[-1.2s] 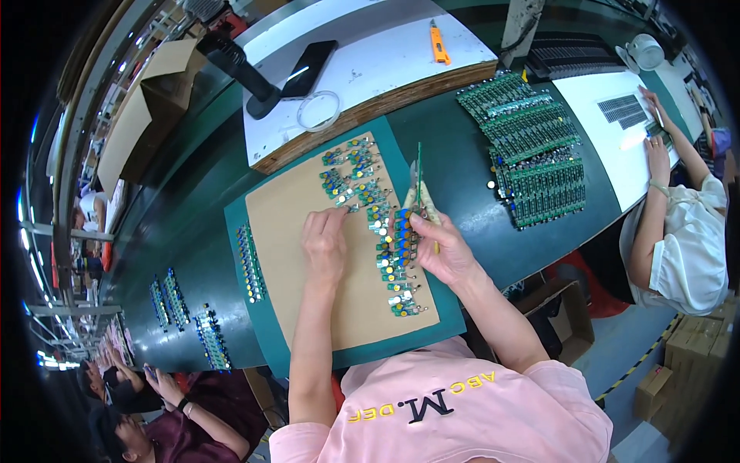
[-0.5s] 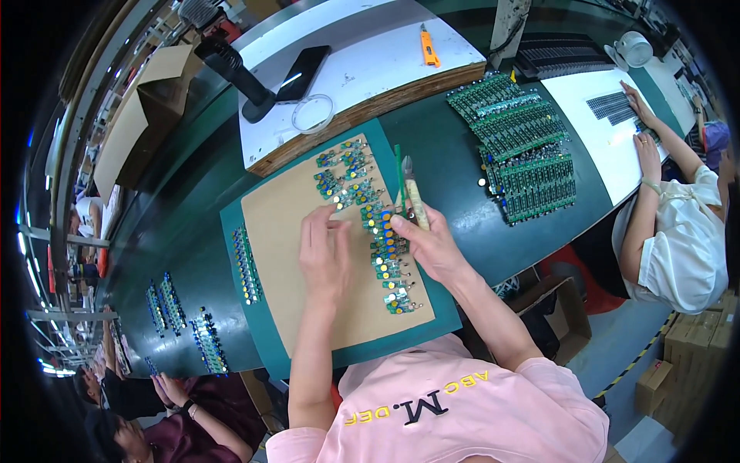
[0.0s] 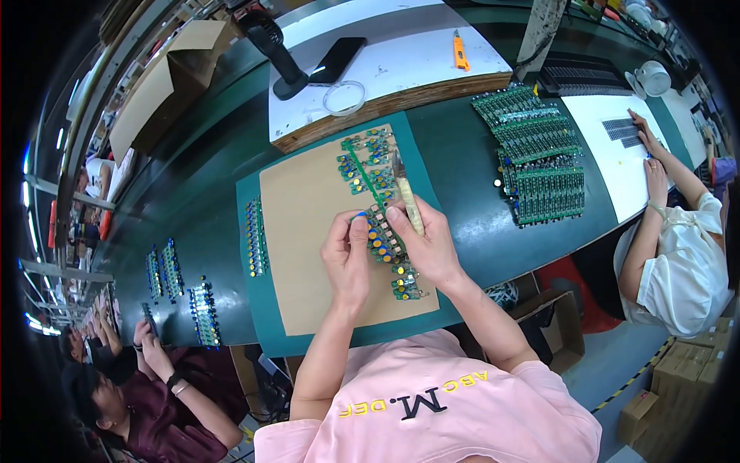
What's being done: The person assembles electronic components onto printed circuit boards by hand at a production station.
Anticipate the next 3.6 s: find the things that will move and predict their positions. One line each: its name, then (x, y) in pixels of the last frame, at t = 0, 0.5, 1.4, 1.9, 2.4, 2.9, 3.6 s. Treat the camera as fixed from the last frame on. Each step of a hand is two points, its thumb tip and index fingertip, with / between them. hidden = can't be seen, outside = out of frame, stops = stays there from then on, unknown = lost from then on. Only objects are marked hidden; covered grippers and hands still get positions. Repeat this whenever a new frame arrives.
green circuit board panel with edge rail: (380, 227) (347, 230) (343, 227) (342, 235) (332, 236) (332, 238) (330, 230)
cutting pliers with pale yellow handles: (407, 197) (399, 199) (372, 246) (373, 259) stops
left hand: (363, 221)/(368, 212) (325, 222)/(346, 227) (314, 222)/(332, 229) (310, 222)/(334, 236) (299, 223)/(319, 240) (302, 229)/(319, 246) (302, 217)/(317, 237)
right hand: (389, 217)/(391, 217) (371, 223)/(370, 222) (367, 264)/(376, 250) (365, 282)/(371, 276) (363, 274)/(368, 260) (367, 277)/(370, 265) (359, 276)/(365, 267)

